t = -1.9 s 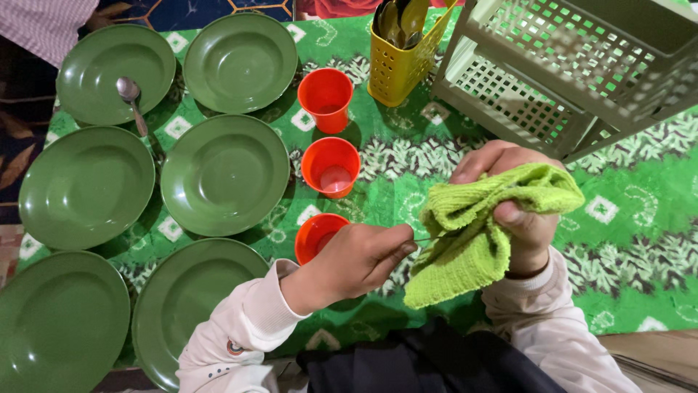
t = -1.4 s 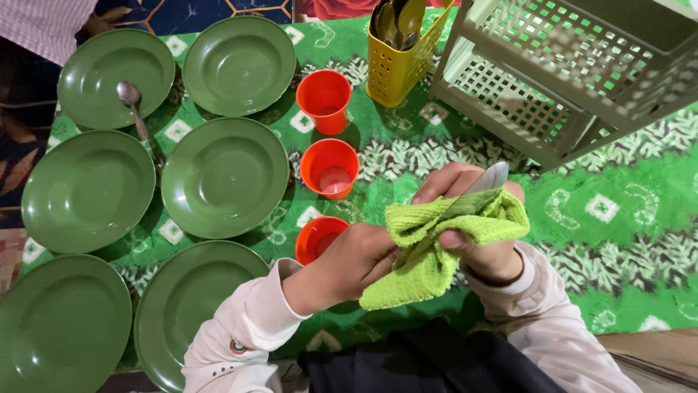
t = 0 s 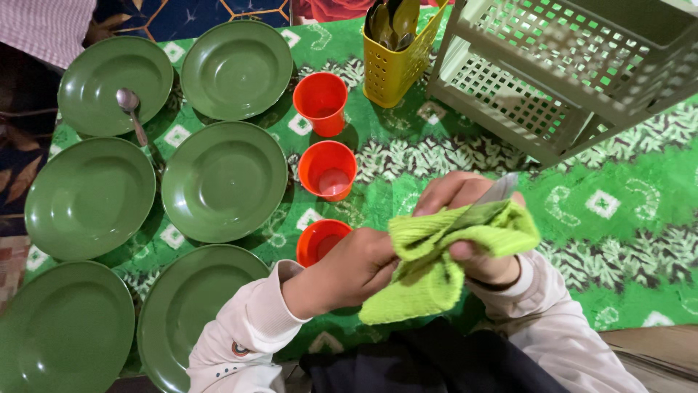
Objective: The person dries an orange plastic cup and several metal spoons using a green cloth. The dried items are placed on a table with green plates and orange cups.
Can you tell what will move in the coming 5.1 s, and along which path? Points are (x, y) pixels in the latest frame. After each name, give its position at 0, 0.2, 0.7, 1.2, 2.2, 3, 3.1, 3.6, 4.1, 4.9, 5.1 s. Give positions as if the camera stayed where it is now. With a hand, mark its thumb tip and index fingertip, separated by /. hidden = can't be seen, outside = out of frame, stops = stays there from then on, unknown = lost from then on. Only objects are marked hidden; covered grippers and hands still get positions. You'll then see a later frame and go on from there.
lime green cloth: (445, 251) (444, 246) (464, 235) (471, 227) (462, 231) (477, 230) (464, 234) (476, 231) (440, 240) (431, 235) (413, 234)
metal spoon: (445, 229) (444, 227) (447, 224) (447, 224) (446, 222) (451, 228) (449, 226) (451, 231) (437, 220) (435, 213) (423, 204)
left hand: (402, 262)/(413, 253) (404, 260)/(413, 255) (409, 256)/(402, 255) (416, 251)/(409, 254) (414, 252)/(410, 251) (422, 254)/(417, 251) (417, 252)/(422, 249) (421, 256)/(410, 256) (402, 252)/(410, 248) (406, 251)/(412, 248) (403, 244)/(425, 223)
right hand: (459, 247)/(455, 227) (451, 248)/(450, 225) (487, 220)/(472, 206) (492, 204)/(477, 193) (481, 219)/(469, 204) (493, 219)/(480, 203) (477, 227)/(468, 210) (493, 218)/(481, 197) (443, 240)/(444, 215) (418, 235)/(423, 201) (402, 232)/(406, 202)

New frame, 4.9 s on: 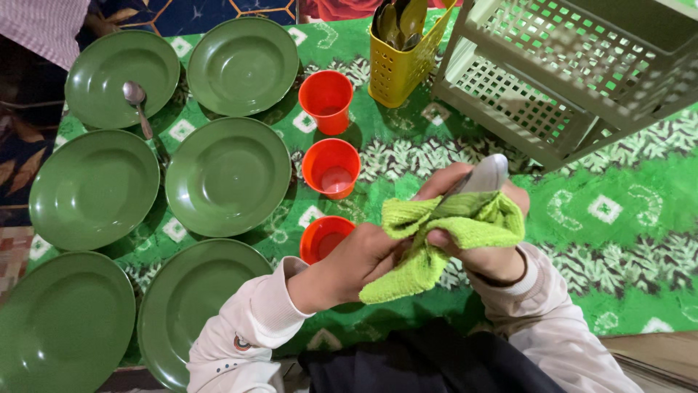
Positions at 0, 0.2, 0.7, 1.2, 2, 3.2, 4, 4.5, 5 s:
lime green cloth: (438, 235) (421, 233) (422, 229) (400, 236) (417, 237) (392, 262) (429, 216) (434, 211) (437, 207)
metal spoon: (442, 213) (431, 203) (414, 202) (397, 200) (400, 203) (200, 140) (243, 76) (254, 79) (260, 75)
left hand: (412, 250)/(418, 247) (410, 242)/(432, 222) (382, 204)/(380, 159) (391, 193)/(392, 189) (393, 196)/(396, 197) (217, 123)/(245, 126) (241, 91)/(237, 71) (231, 80)/(235, 83) (247, 84)/(245, 78)
right hand: (426, 234)/(431, 201) (410, 230)/(414, 201) (413, 232)/(407, 203) (386, 244)/(380, 206) (401, 254)/(393, 213) (385, 276)/(371, 252) (417, 229)/(410, 202) (419, 224)/(414, 197) (421, 221)/(418, 192)

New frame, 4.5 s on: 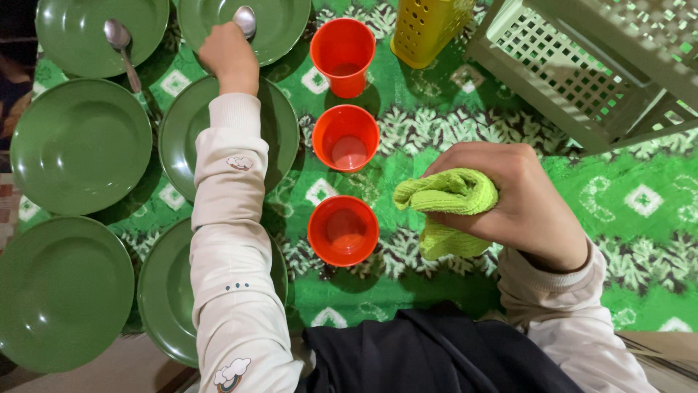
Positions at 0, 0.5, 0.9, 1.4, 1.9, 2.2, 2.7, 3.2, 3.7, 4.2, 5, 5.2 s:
lime green cloth: (449, 203) (452, 199) (450, 201) (455, 200) (457, 196) (456, 194) (458, 194) (508, 133) (458, 187) (526, 151) (459, 185) (453, 197)
metal spoon: hidden hidden hidden hidden hidden hidden outside outside (398, 203) (461, 173) (450, 175) (458, 179)
left hand: (230, 36)/(235, 39) (248, 40)/(246, 34) (268, 41)/(250, 30) (260, 25)/(239, 25) outside outside outside outside (444, 179)/(436, 150) (423, 206)/(424, 173) (415, 220)/(406, 225) (416, 220)/(408, 225)
right hand: (430, 217)/(428, 186) (433, 214)/(433, 181) (432, 219)/(432, 181) (436, 215)/(434, 180) (438, 210)/(437, 175) (437, 211)/(436, 175) (437, 209)/(437, 173) (487, 146)/(500, 95) (431, 202)/(438, 127) (491, 152)/(507, 124) (441, 192)/(454, 160) (438, 199)/(445, 172)

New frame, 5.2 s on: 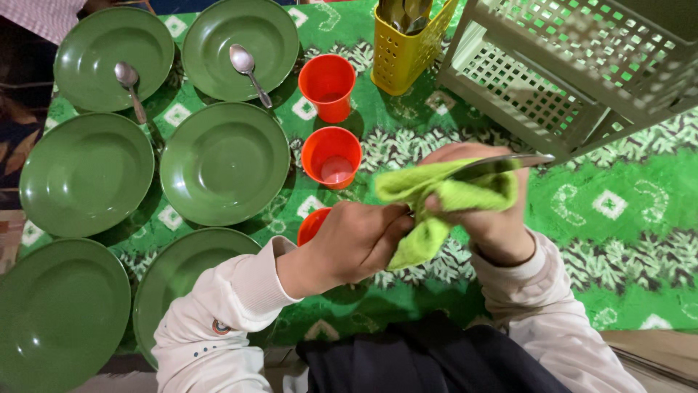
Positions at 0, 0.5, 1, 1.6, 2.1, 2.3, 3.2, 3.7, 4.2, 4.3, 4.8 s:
lime green cloth: (442, 199) (476, 175) (520, 174) (512, 180) (461, 198) (497, 185) (492, 190) (448, 208) (509, 177) (472, 188) (504, 180)
metal spoon: (445, 182) (439, 189) (447, 196) (446, 199) (443, 197) (449, 197) (452, 200) (450, 190) (449, 196) (447, 194) (443, 195)
left hand: (409, 222)/(402, 228) (406, 232)/(387, 240) (411, 235)/(392, 254) (412, 238)/(392, 256) (416, 236)/(395, 254) (415, 237)/(390, 256) (417, 235)/(396, 254) (416, 234)/(397, 253) (414, 236)/(381, 261) (414, 235)/(388, 259) (408, 233)/(375, 258)
right hand: (428, 201)/(433, 176) (458, 176)/(464, 153) (496, 170)/(512, 150) (498, 186)/(497, 157) (445, 203)/(449, 182) (473, 189)/(481, 162) (471, 184)/(483, 164) (437, 206)/(443, 190) (489, 170)/(497, 154) (462, 184)/(465, 167) (486, 176)/(499, 153)

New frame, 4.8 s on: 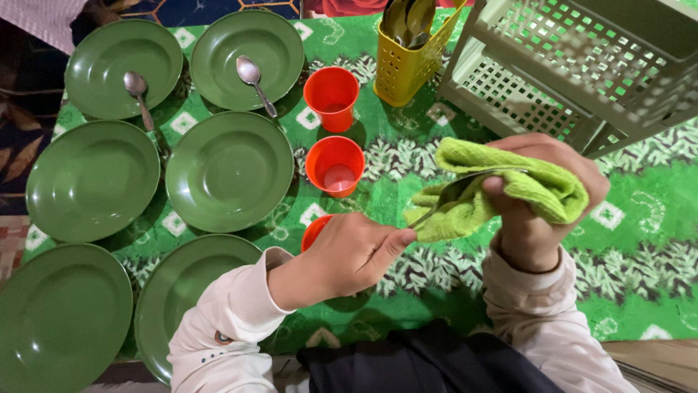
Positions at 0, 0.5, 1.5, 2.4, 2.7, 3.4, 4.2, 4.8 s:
lime green cloth: (502, 186) (449, 207) (506, 176) (506, 180) (458, 199) (464, 203) (452, 216) (482, 207)
metal spoon: (443, 200) (443, 190) (444, 195) (447, 200) (439, 206) (442, 211) (441, 220) (445, 221)
left hand: (409, 237)/(377, 261) (414, 235)/(388, 256) (412, 230)/(377, 257) (415, 238)/(374, 263) (413, 244)/(386, 264) (414, 250)/(384, 268) (412, 255)/(393, 273) (414, 255)/(380, 270)
right hand: (484, 181)/(496, 159) (434, 206)/(435, 193) (491, 170)/(502, 153) (498, 181)/(508, 154) (461, 201)/(456, 174) (469, 206)/(467, 174) (454, 219)/(448, 187) (497, 208)/(491, 176)

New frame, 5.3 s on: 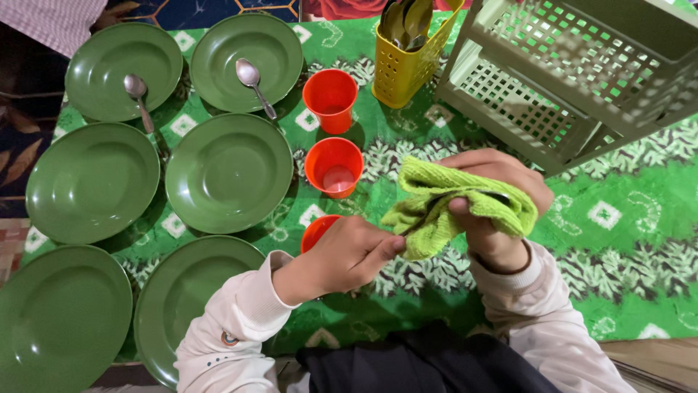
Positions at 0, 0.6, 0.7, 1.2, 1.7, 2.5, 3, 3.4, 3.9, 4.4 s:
lime green cloth: (458, 205) (403, 226) (416, 219) (379, 292) (387, 266) (371, 266) (369, 289) (373, 299) (373, 292) (373, 289)
metal spoon: (428, 214) (407, 214) (425, 211) (369, 244) (362, 239) (352, 234) (301, 229) (61, 204) (117, 204) (122, 201)
left hand: (400, 243)/(375, 261) (390, 241)/(397, 229) (389, 236)/(390, 219) (384, 239)/(386, 223) (370, 236)/(370, 217) (369, 232)/(365, 208) (271, 216)/(263, 190) (15, 174)/outside (101, 189)/(73, 169) (115, 192)/(97, 174)
right hand: (450, 197)/(453, 177) (393, 226)/(392, 215) (408, 216)/(409, 205) (359, 282)/(352, 261) (369, 274)/(358, 246) (361, 270)/(352, 251) (359, 296)/(358, 280) (372, 310)/(355, 296) (373, 304)/(359, 286) (373, 300)/(359, 282)

